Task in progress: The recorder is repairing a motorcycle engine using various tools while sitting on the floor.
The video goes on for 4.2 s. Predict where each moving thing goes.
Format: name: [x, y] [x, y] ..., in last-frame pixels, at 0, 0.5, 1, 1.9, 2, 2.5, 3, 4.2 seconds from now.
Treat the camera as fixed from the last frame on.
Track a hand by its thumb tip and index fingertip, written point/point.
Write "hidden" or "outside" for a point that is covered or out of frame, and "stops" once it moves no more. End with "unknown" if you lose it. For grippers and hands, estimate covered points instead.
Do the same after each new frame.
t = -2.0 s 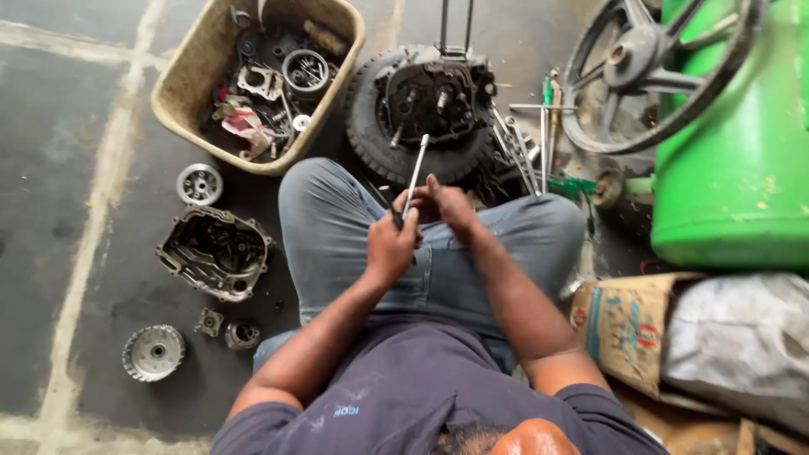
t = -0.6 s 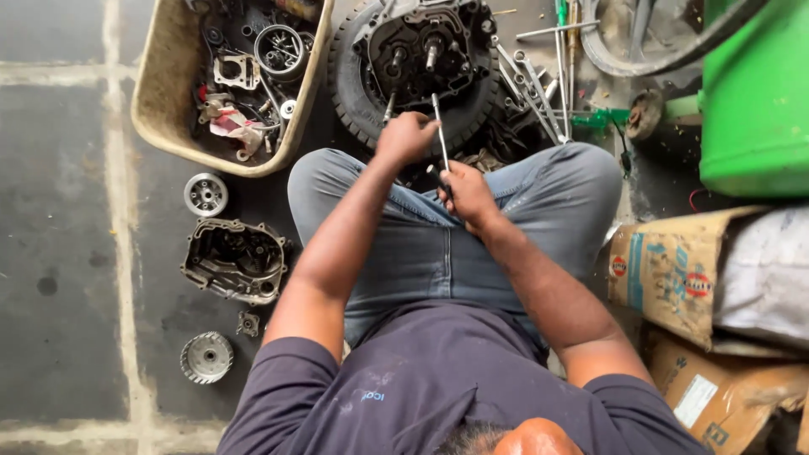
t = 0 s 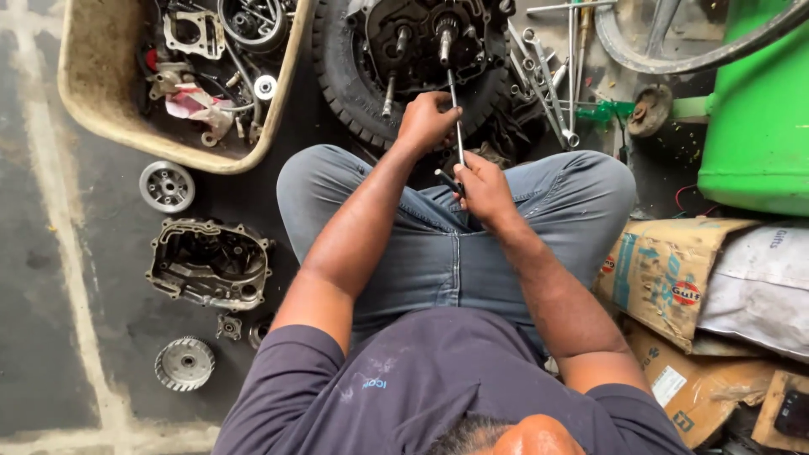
T-handle socket wrench: [458, 126] [452, 127] [462, 138] [468, 143] [464, 128] [466, 133] [462, 135] [468, 145]
left hand: [459, 109]/[455, 97] [456, 101]/[454, 97] [465, 115]/[469, 127] [482, 127]/[479, 138] [477, 123]/[471, 131] [475, 123]/[469, 134] [470, 119]/[468, 131] [437, 89]/[427, 89]
right hand: [456, 165]/[450, 171] [443, 149]/[437, 160] [491, 195]/[499, 192] [463, 184]/[477, 196] [462, 201]/[471, 209] [465, 173]/[459, 202] [445, 211]/[461, 212] [471, 169]/[461, 165]

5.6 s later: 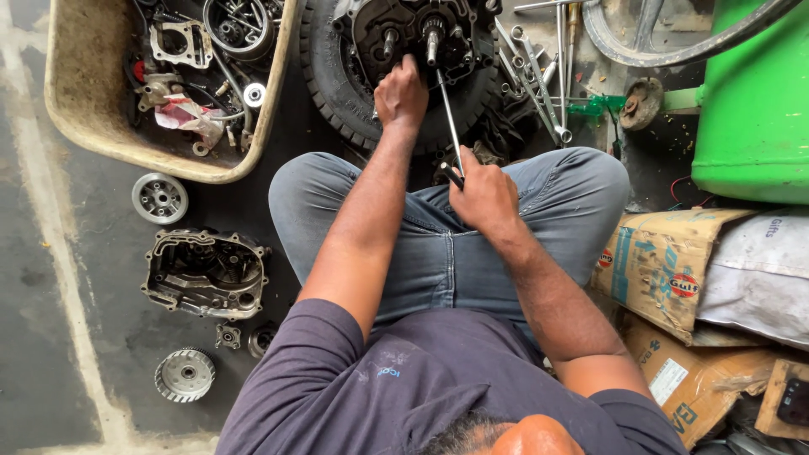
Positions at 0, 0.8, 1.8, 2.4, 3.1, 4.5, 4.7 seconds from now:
left hand: [409, 70]/[410, 70] [425, 65]/[409, 69] [428, 67]/[410, 62] [427, 69]/[412, 67] [423, 67]/[408, 69] [409, 41]/[351, 7] [403, 39]/outside
right hand: [453, 172]/[464, 147] [455, 158]/[451, 143] [463, 166]/[467, 147] [426, 170]/[432, 167] [423, 163]/[436, 179] [429, 165]/[437, 182] [428, 166]/[441, 188]

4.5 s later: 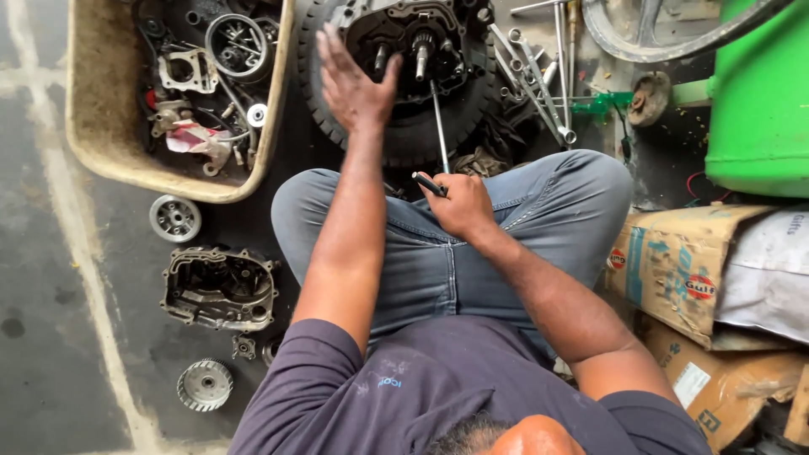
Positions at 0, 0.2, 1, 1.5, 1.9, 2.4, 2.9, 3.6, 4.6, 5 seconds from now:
T-handle socket wrench: [441, 135] [434, 137] [429, 133] [431, 135] [434, 130] [437, 126] [437, 137] [422, 141] [406, 133] [408, 133]
left hand: [397, 60]/[338, 33] [391, 58]/[331, 19] [386, 54]/[334, 25] [388, 52]/[336, 24] [387, 50]/[336, 25] [390, 51]/[335, 30] [384, 48]/[328, 14] [372, 96]/[355, 86] [378, 115]/[360, 109] [372, 114]/[359, 109]
right hand: [418, 179]/[429, 196] [417, 180]/[433, 201] [430, 157]/[434, 188] [438, 161]/[442, 196] [443, 160]/[445, 195] [447, 157]/[446, 191] [450, 175]/[441, 163] [434, 175]/[428, 160] [400, 174]/[407, 154] [408, 159]/[400, 147]

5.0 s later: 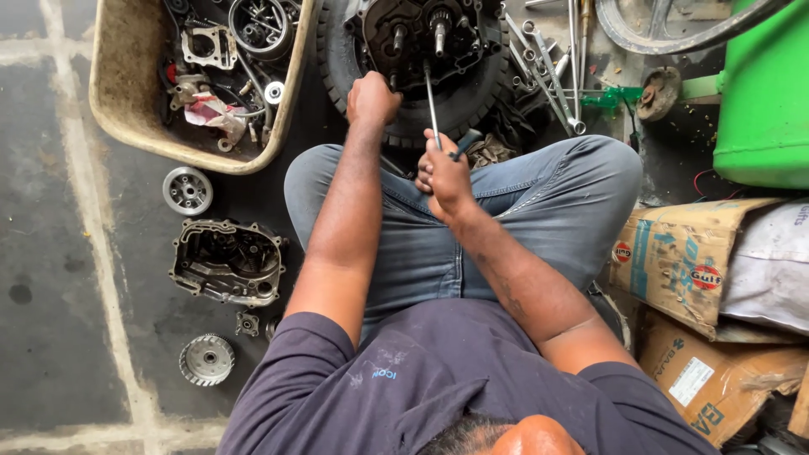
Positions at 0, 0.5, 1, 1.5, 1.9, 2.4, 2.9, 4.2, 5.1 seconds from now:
T-handle socket wrench: [432, 115] [427, 121] [432, 117] [406, 118] [403, 114] [404, 111] [397, 108] [401, 99] [401, 98]
left hand: [398, 97]/[386, 92] [365, 53]/[360, 55] [394, 161]/[388, 169] [371, 134]/[375, 120] [400, 135]/[405, 129] [402, 132]/[413, 129] [381, 125]/[408, 121] [400, 150]/[398, 165] [400, 169]/[393, 145]
right hand: [431, 140]/[423, 129] [440, 140]/[413, 127] [448, 135]/[404, 119] [445, 189]/[435, 194] [503, 68]/[488, 69] [455, 86]/[455, 90] [402, 100]/[388, 122] [398, 93]/[391, 111] [392, 103]/[389, 119]

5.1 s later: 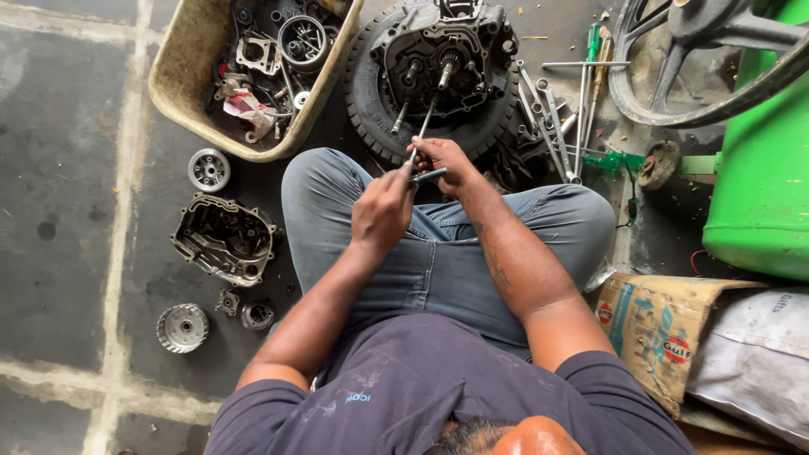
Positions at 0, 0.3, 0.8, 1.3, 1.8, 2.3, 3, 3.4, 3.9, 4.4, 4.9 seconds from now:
T-handle socket wrench: [422, 131] [420, 135] [414, 139] [416, 138] [416, 137] [413, 139] [410, 141] [410, 144] [411, 139] stops
left hand: [407, 185]/[406, 163] [402, 174]/[420, 182] [406, 178]/[411, 172] [407, 174]/[408, 168] [413, 178]/[406, 179] [402, 165]/[413, 165] [400, 197]/[392, 170] [398, 188]/[390, 170] [406, 176]/[398, 191] stops

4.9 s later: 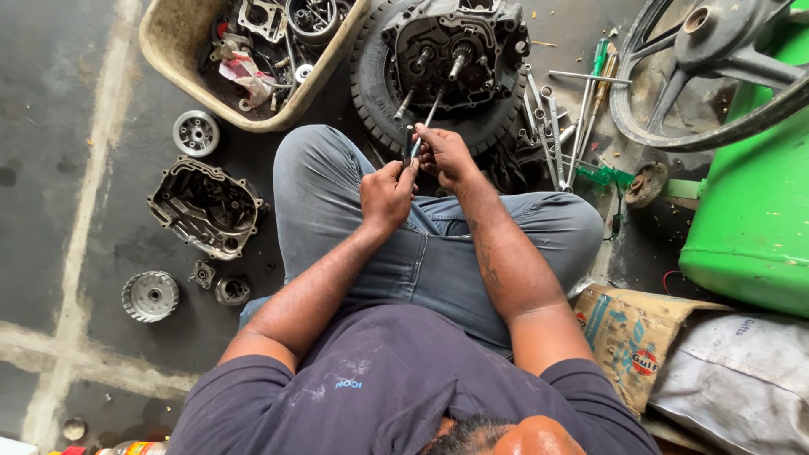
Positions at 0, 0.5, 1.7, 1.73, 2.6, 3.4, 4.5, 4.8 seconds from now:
T-handle socket wrench: [426, 126] [426, 125] [430, 126] [430, 126] [445, 131] [444, 133] [431, 134] [431, 136]
left hand: [414, 162]/[412, 180] [414, 155]/[406, 161] [413, 147]/[413, 154] [414, 147]/[414, 154] [428, 151]/[444, 154] [433, 157]/[443, 159] [437, 169]/[440, 168] [429, 169]/[433, 156]
right hand: [419, 124]/[418, 140] [417, 127]/[410, 143] [497, 101]/[491, 111] [498, 100]/[492, 110] [498, 98]/[491, 106] [492, 99]/[488, 107] [418, 154]/[420, 179] [422, 146]/[416, 170]

